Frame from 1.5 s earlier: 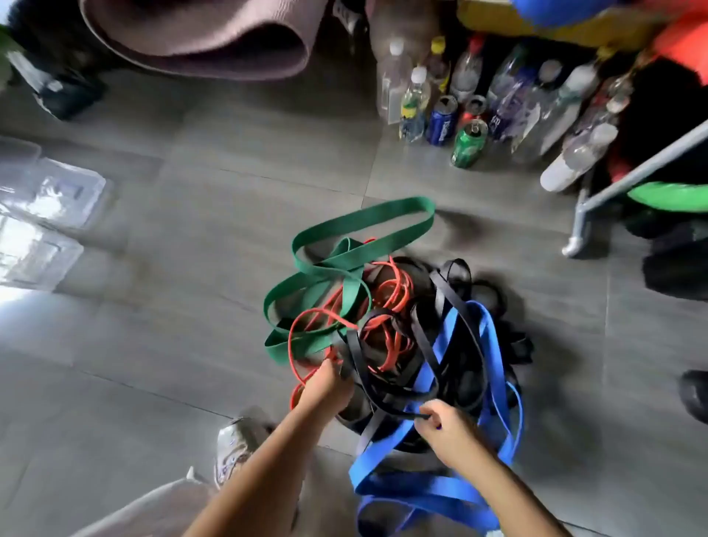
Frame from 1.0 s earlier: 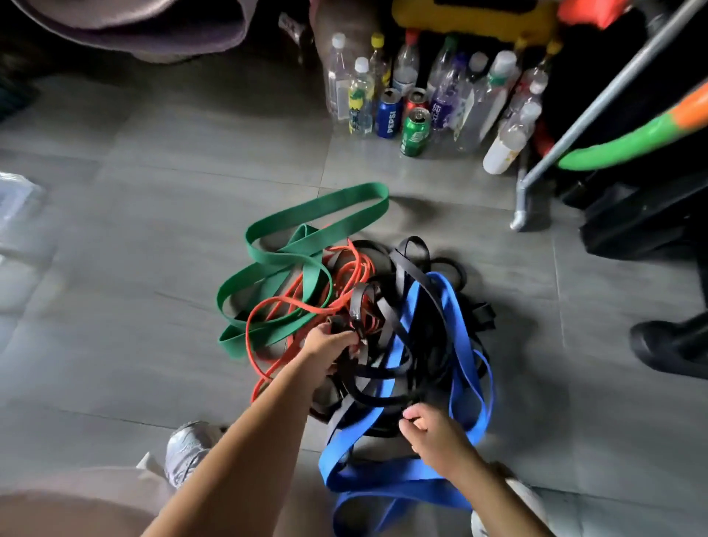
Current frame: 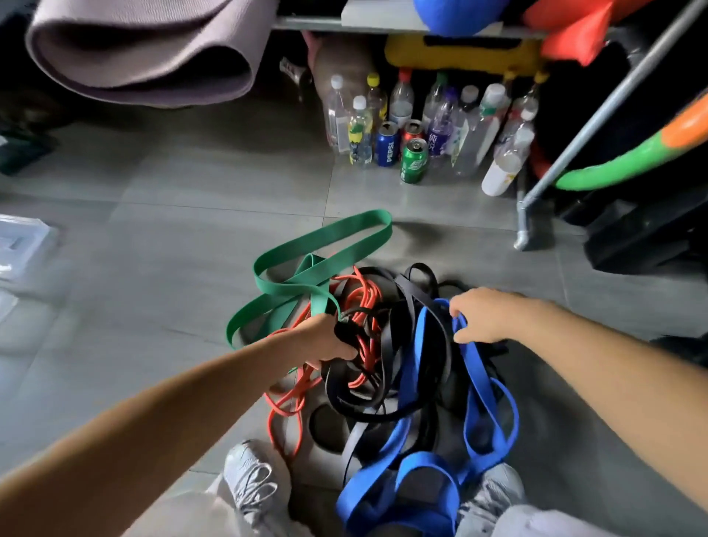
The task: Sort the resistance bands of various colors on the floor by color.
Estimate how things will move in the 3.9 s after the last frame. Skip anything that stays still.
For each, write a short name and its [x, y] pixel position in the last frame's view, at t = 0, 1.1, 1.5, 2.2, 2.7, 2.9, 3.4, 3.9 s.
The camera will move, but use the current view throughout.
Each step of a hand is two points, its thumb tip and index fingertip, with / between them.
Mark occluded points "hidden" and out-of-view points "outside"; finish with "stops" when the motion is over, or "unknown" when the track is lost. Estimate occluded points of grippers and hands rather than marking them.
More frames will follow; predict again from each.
green resistance band: [304, 280] [304, 280] [304, 280] [297, 280] [298, 282] [295, 281] [297, 281] [290, 276]
bunch of thin red resistance bands: [352, 327] [354, 318] [351, 322] [321, 331] [321, 333] [311, 340] [326, 319] [322, 315]
blue resistance band: [448, 426] [449, 487] [459, 461] [455, 438] [459, 392] stops
bunch of black resistance bands: [393, 354] [428, 347] [445, 339] [450, 339] [435, 341] [435, 325] [428, 323] [440, 293]
left hand: [353, 351]/[340, 347] [374, 338]/[367, 309] [368, 369]/[358, 320] [321, 338]/[324, 321] [327, 341]/[331, 326] [310, 345]/[311, 336] [337, 347]/[340, 337] [312, 330]/[330, 289]
right hand: [454, 330]/[453, 314] [430, 328]/[442, 322] [444, 309]/[469, 302] [435, 329]/[468, 296] [399, 357]/[400, 329] [420, 323]/[428, 307] [422, 334]/[417, 305] [458, 279]/[465, 266]

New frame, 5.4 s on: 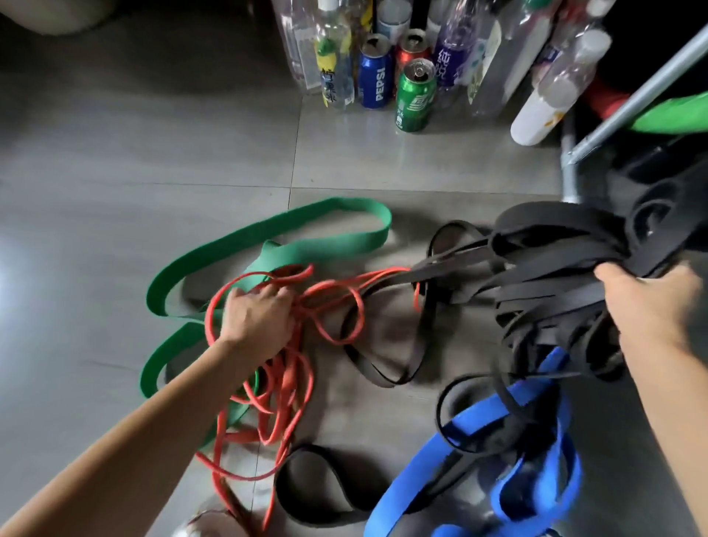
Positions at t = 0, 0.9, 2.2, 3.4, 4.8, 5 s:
green resistance band: [257, 266] [192, 283] [253, 246] stops
bunch of thin red resistance bands: [282, 360] [192, 375] [267, 348] stops
blue resistance band: [492, 443] [492, 443] [492, 443] [474, 448] [623, 466] [613, 459]
bunch of black resistance bands: [548, 282] [508, 292] [424, 280] [424, 280] [426, 284] [427, 289]
left hand: [290, 312]/[289, 296] [168, 326]/[159, 325] [460, 436]/[493, 382] [422, 486]/[401, 454] [475, 471]/[484, 467] [432, 418]/[426, 412]
right hand: [594, 259]/[617, 252] [540, 272]/[556, 276] [544, 388]/[550, 377] [471, 421]/[488, 428] [638, 357]/[673, 372] [613, 358]/[657, 377]

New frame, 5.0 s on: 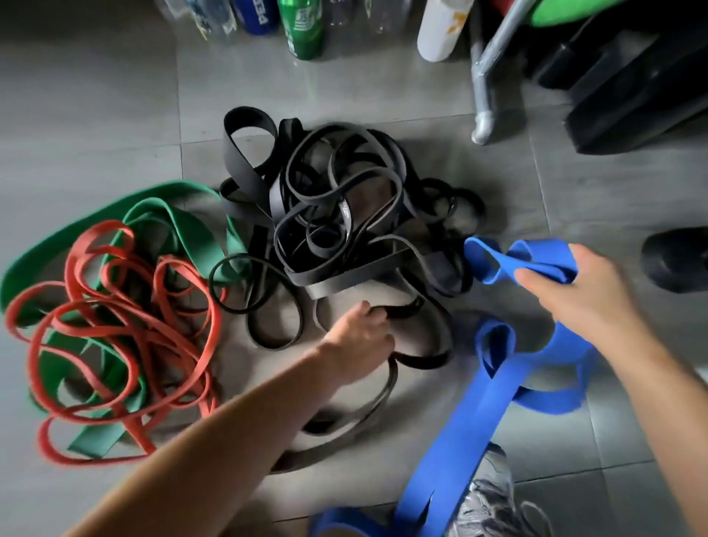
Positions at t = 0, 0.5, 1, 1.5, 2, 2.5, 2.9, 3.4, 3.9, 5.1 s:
green resistance band: [144, 214] [144, 214] [144, 214] [144, 214] [144, 214] [144, 214] [144, 214] [144, 214] [144, 214] [91, 295]
bunch of thin red resistance bands: [116, 338] [116, 338] [116, 338] [116, 338] [116, 338] [116, 338] [107, 344] [91, 345] [112, 345] [146, 353]
blue resistance band: [514, 365] [534, 313] [510, 301] [471, 255] [582, 292] [556, 275] [184, 410] stops
bunch of black resistance bands: [337, 233] [334, 216] [327, 218] [327, 218] [327, 218] [327, 218] [180, 247] [16, 273] stops
left hand: [366, 361]/[359, 357] [303, 242]/[318, 186] [445, 356]/[427, 350] [441, 180]/[469, 154] [534, 211]/[502, 169] [210, 290]/[204, 266] [99, 352]/[53, 351] [57, 377]/[61, 379] [151, 401]/[163, 361] [141, 398]/[94, 391]
right hand: [516, 270]/[555, 281] [544, 205]/[556, 196] [594, 140]/[605, 148] [468, 311]/[509, 213] [580, 228]/[602, 222] [463, 259]/[527, 217] [225, 325]/[217, 281] [140, 359]/[143, 295] [168, 297]/[197, 285] [191, 390]/[194, 374]

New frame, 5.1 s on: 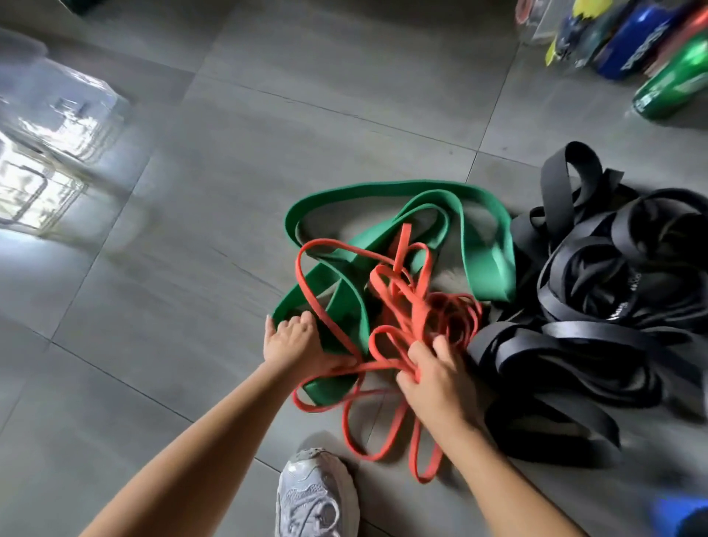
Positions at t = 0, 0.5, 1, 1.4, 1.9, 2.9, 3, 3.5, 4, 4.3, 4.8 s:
green resistance band: [363, 252] [366, 247] [289, 216] [283, 243] [290, 246] [221, 175] [238, 212] [238, 212] [238, 212] [320, 232] [308, 227]
bunch of thin red resistance bands: [404, 332] [425, 320] [402, 319] [414, 321] [386, 330] [378, 345] [378, 345] [400, 331] [444, 318] [448, 331] [441, 311]
left hand: [356, 360]/[310, 327] [302, 322]/[295, 312] [172, 217]/[152, 205] [144, 232]/[116, 239] [331, 312]/[332, 283] [222, 263]/[211, 236] [266, 281]/[253, 252] [405, 309]/[405, 301] [426, 257]/[416, 285] [346, 262]/[301, 225] [308, 247]/[295, 265]
right hand: [403, 380]/[412, 368] [453, 378]/[466, 353] [418, 347]/[425, 332] [439, 323]/[452, 318] [372, 370]/[390, 327] [365, 207]/[379, 155] [379, 264]/[402, 212] [401, 334]/[424, 310] [456, 300]/[464, 303] [444, 337]/[452, 343] [416, 321]/[438, 320]

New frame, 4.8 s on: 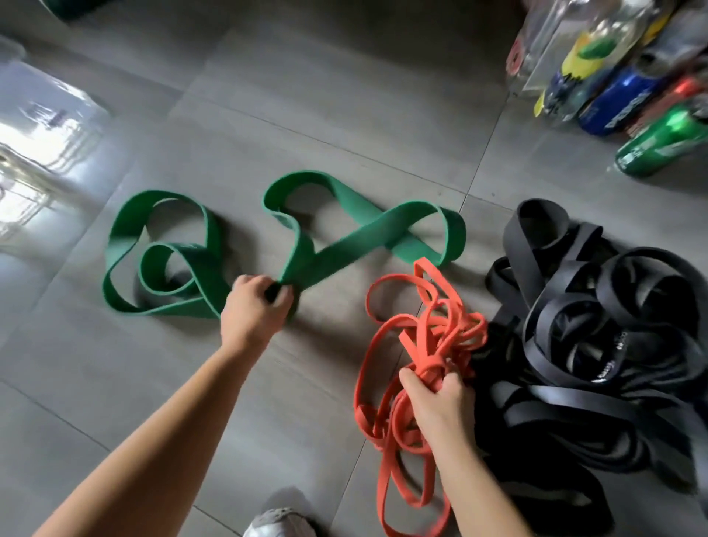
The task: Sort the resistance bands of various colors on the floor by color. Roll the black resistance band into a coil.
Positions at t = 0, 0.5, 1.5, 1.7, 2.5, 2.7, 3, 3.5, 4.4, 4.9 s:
green resistance band: [290, 266] [180, 247] [234, 271] stops
bunch of thin red resistance bands: [426, 365] [401, 347] [403, 299] [401, 302] [384, 305] stops
bunch of black resistance bands: [597, 349] [597, 349] [622, 373] [620, 375] [679, 437] stops
black resistance band: hidden hidden hidden hidden [627, 440] [661, 474] [637, 454] [616, 527] hidden hidden
left hand: [289, 283]/[273, 303] [90, 301]/[103, 328] [386, 377]/[401, 319] [417, 370]/[453, 331] [451, 475]/[455, 415] outside/[439, 486] outside/[461, 498] outside/[486, 523] unknown
right hand: [399, 370]/[422, 368] [398, 321]/[427, 280] [555, 406]/[608, 365] [561, 413]/[600, 384] [529, 456]/[526, 444] [570, 529]/[583, 510] [541, 500]/[549, 441] outside unknown

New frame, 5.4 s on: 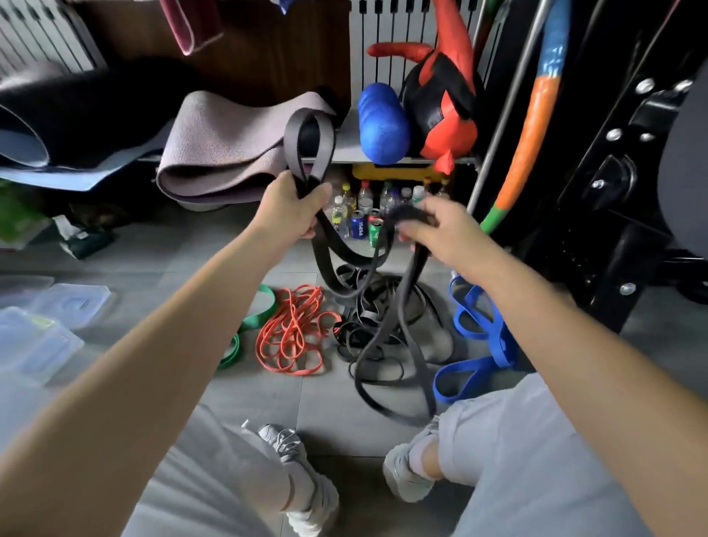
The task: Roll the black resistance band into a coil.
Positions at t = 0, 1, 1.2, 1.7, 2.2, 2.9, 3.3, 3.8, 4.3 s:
black resistance band: [371, 260] [365, 340] [374, 321] [367, 323] [349, 318] [359, 344] [359, 356] [353, 338] [355, 354]
left hand: [326, 185]/[320, 197] [367, 316]/[363, 299] [333, 282]/[336, 269] [351, 316]/[355, 298] [329, 327]/[327, 302] [361, 360]/[352, 355] [359, 369]/[340, 352] [352, 356]/[341, 336] [357, 368]/[360, 323]
right hand: [395, 224]/[397, 218] [357, 350]/[359, 332] [362, 345]/[366, 338] [355, 349]/[355, 330] [350, 343]/[352, 325] [361, 358]/[359, 335] [350, 367]/[342, 350] [361, 356]/[354, 339] [352, 364]/[352, 350]

